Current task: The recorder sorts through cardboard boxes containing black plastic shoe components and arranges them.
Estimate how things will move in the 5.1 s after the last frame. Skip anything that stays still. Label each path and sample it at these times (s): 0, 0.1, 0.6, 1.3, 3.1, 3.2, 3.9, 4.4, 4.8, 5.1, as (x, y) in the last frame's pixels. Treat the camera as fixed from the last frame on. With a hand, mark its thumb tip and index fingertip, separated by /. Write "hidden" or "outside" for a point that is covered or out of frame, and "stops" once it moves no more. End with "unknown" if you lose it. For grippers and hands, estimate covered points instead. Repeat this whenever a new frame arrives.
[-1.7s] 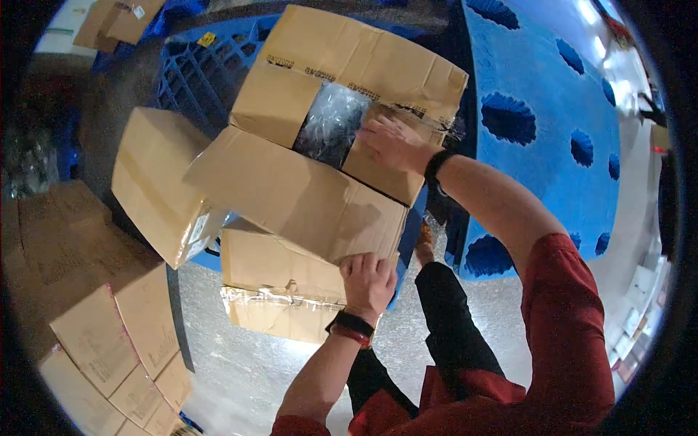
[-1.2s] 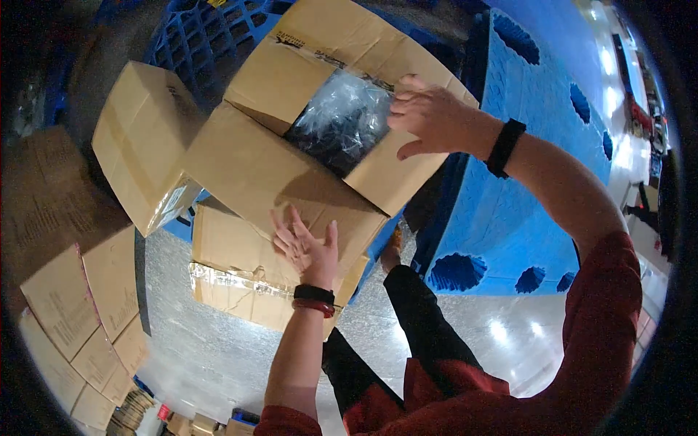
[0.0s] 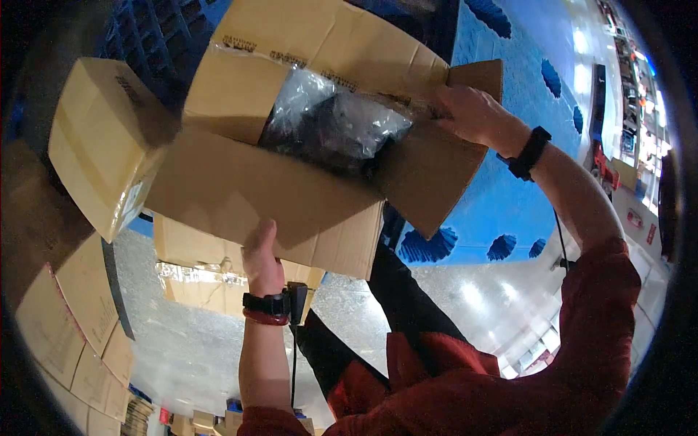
large cardboard box with plastic-bagged parts: (322, 136) (319, 134) (320, 128) (318, 124) (468, 411) (470, 408) (508, 342) (534, 325) (549, 317) (552, 320)
left hand: (267, 226)/(265, 219) (270, 226)/(268, 220) (287, 204)/(292, 209) (289, 214)/(290, 213) (480, 406)/(478, 400) (483, 401)/(481, 395) (526, 332)/(526, 325) (549, 312)/(549, 309) (561, 310)/(560, 306) (564, 314)/(563, 311)
right hand: (443, 133)/(439, 104) (423, 131)/(415, 78) (404, 119)/(381, 64) (430, 79)/(424, 73) outside outside (473, 364)/(470, 364) (510, 339)/(509, 339) (530, 331)/(530, 332) (536, 328)/(535, 328)

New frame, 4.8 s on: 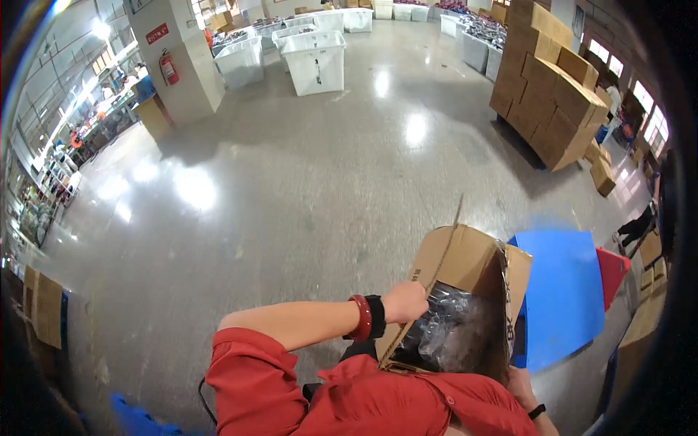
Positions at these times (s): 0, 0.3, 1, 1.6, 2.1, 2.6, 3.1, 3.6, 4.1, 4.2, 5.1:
large cardboard box with plastic-bagged parts: (458, 305) (455, 208) (418, 85) (408, 47) (406, 34) (394, 22) (401, 19) (392, 16) (381, 11) stops
left hand: (422, 304)/(411, 307) (423, 191)/(414, 194) (395, 73)/(393, 77) (391, 40)/(389, 42) (391, 26)/(389, 28) (385, 19)/(383, 21) (390, 15)/(389, 17) (383, 14)/(381, 15) (373, 8)/(371, 9) (371, 8)/(369, 9) (374, 4)/(374, 5)
right hand: (505, 374)/(507, 374) (497, 292)/(497, 294) (455, 119)/(458, 120) (434, 64)/(437, 65) (430, 52)/(429, 51) (412, 29)/(414, 29) (415, 25)/(415, 26) (405, 20)/(406, 20) (393, 14)/(393, 14) (391, 14)/(391, 14) (387, 9)/(387, 9)

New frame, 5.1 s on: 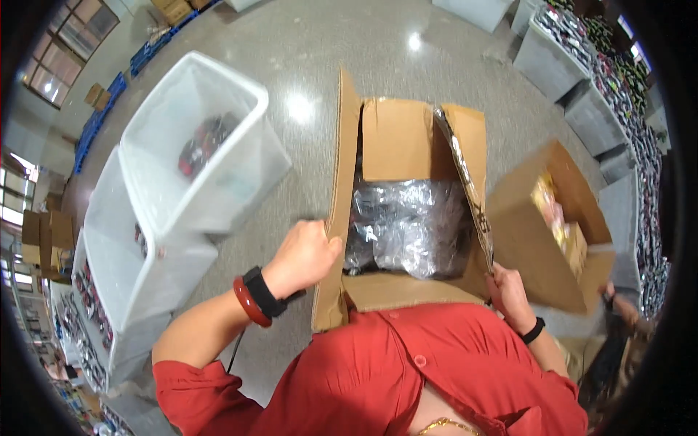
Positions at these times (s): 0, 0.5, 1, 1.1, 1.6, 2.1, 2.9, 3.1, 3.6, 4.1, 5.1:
large cardboard box with plastic-bagged parts: (409, 207) (349, 50) (319, 7) (311, 6) (304, 6) (308, 16) (312, 13) (318, 18) (286, 17) (169, 54) (49, 172)
left hand: (334, 243)/(326, 244) (299, 51)/(296, 57) (287, 10)/(284, 17) (280, 10)/(278, 17) (282, 9)/(280, 15) (297, 23)/(296, 32) (320, 26)/(318, 33) (326, 24)/(326, 32) (294, 25)/(297, 32) (164, 64)/(164, 72) (50, 191)/(54, 194)
right hand: (489, 277)/(493, 277) (430, 100)/(434, 101) (387, 19)/(389, 19) (377, 11)/(378, 11) (361, 15)/(367, 14) (359, 10)/(361, 9) (356, 6)/(355, 6) (356, 6)/(355, 5) (334, 6)/(330, 7) (217, 20)/(220, 17) (60, 134)/(61, 132)

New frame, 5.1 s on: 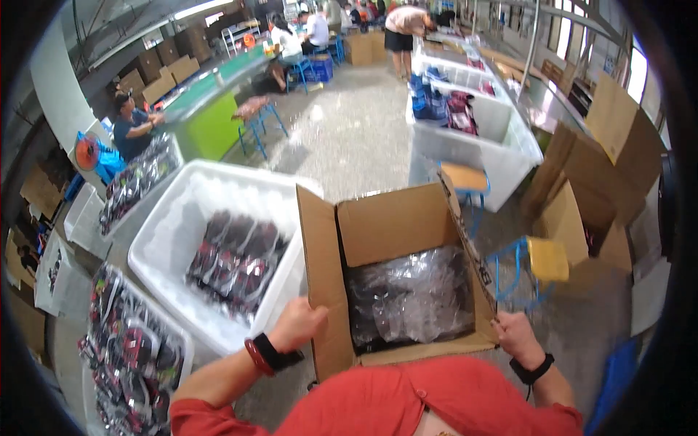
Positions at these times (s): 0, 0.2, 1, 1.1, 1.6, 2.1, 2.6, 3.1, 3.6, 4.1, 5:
large cardboard box with plastic-bagged parts: (398, 278) (389, 195) (329, 77) (330, 71) (331, 51) (338, 40) (344, 31) (354, 29) (370, 25) (387, 26) (392, 23)
left hand: (323, 310)/(320, 313) (322, 220)/(324, 228) (299, 91)/(300, 96) (299, 83)/(299, 87) (308, 56)/(309, 59) (322, 42)/(321, 45) (331, 31)/(331, 33) (340, 28)/(340, 29) (357, 23)/(358, 24) (376, 24)/(375, 25) (383, 21)/(383, 22)
right hand: (492, 320)/(497, 321) (476, 231)/(481, 232) (378, 83)/(379, 83) (373, 76)/(375, 77) (363, 56)/(366, 56) (364, 43)/(367, 43) (367, 35)/(368, 35) (369, 31)/(370, 32) (382, 28)/(382, 29) (396, 28)/(397, 29) (403, 27)/(403, 27)

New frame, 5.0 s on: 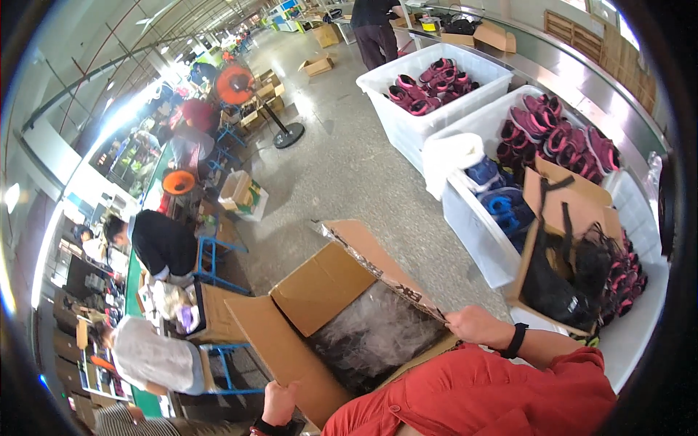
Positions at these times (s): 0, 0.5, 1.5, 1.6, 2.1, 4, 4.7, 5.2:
large cardboard box with plastic-bagged parts: (349, 327) (298, 204) (297, 97) (298, 95) (298, 81) (267, 94) (272, 99) (266, 96)
left hand: (295, 382)/(299, 381) (259, 224)/(261, 223) (274, 92)/(275, 96) (275, 90)/(276, 94) (280, 74)/(280, 77) (266, 83)/(267, 84) (271, 87)/(271, 90) (260, 85)/(264, 87)
right hand: (449, 327)/(453, 325) (358, 163)/(363, 165) (322, 70)/(325, 71) (322, 69)/(325, 69) (316, 59)/(319, 59) (266, 75)/(267, 76) stops

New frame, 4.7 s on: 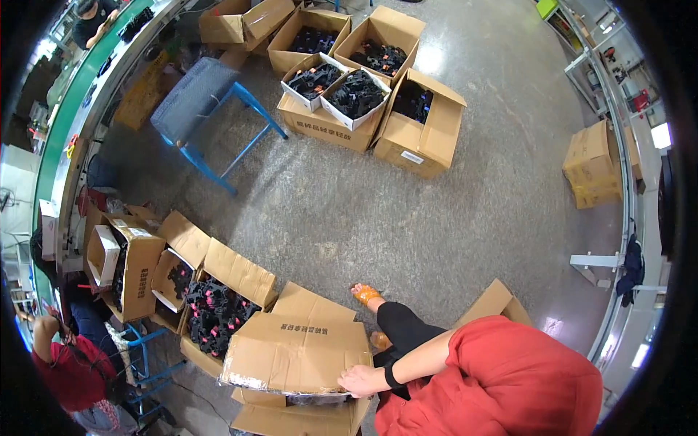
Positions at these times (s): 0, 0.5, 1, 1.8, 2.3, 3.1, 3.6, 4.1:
large cardboard box with plastic-bagged parts: (300, 365) (294, 356) (284, 351) stops
small white box of black plastic hangers: (356, 97) (356, 97) (356, 97) (356, 97) (356, 97) (356, 97) (361, 106) (422, 94)
left hand: (303, 430)/(294, 431) (292, 386)/(306, 372) (291, 378)/(298, 377) (331, 390)/(324, 388) (318, 361)/(313, 362) (276, 122)/(273, 129) (290, 111)/(285, 115) (287, 123)/(284, 122)
right hand: (350, 388)/(350, 383) (338, 391)/(339, 384) (606, 381)/(603, 386) unknown

